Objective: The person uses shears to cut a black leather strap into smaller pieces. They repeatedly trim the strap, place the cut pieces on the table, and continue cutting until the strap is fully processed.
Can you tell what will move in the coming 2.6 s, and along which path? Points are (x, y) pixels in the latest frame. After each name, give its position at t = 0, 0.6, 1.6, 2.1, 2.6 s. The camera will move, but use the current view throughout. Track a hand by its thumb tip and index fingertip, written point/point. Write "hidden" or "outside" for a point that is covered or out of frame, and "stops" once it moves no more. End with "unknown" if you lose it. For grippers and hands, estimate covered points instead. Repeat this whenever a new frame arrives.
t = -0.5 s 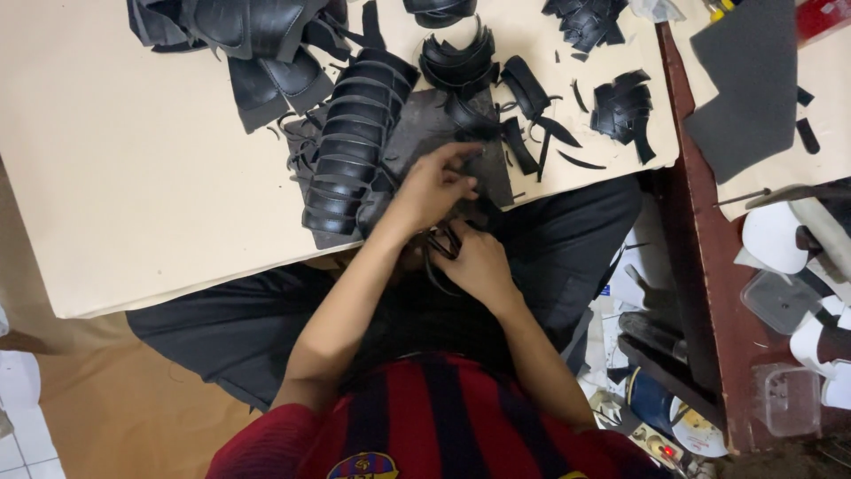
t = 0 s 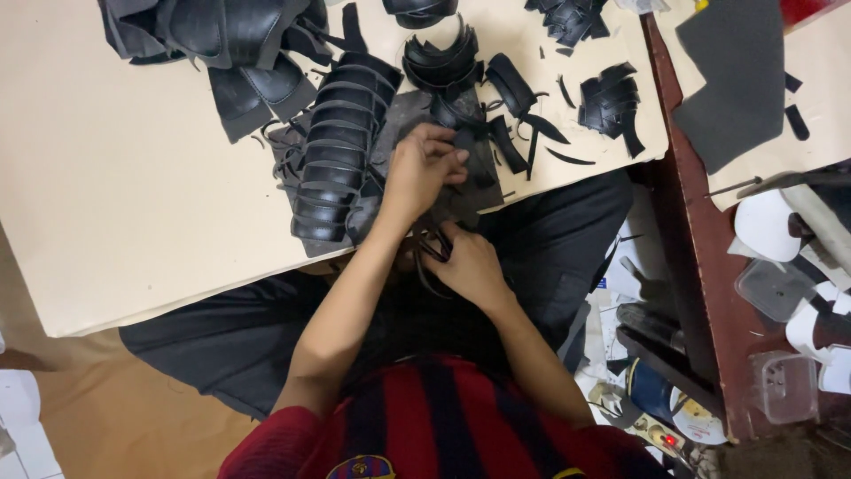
large metal shears: (428, 247) (419, 233) (434, 246) (452, 229) (438, 241)
curved black leather piece: (319, 225) (319, 225) (319, 225) (327, 185) (312, 147)
left hand: (464, 152)/(454, 136) (484, 172)/(479, 142) (438, 101)/(443, 95) (356, 179)/(307, 146) (321, 148)/(281, 127)
right hand: (423, 251)/(438, 239) (420, 251)/(436, 245) (432, 254)/(441, 241) (435, 262)/(447, 240) (426, 273)/(443, 259)

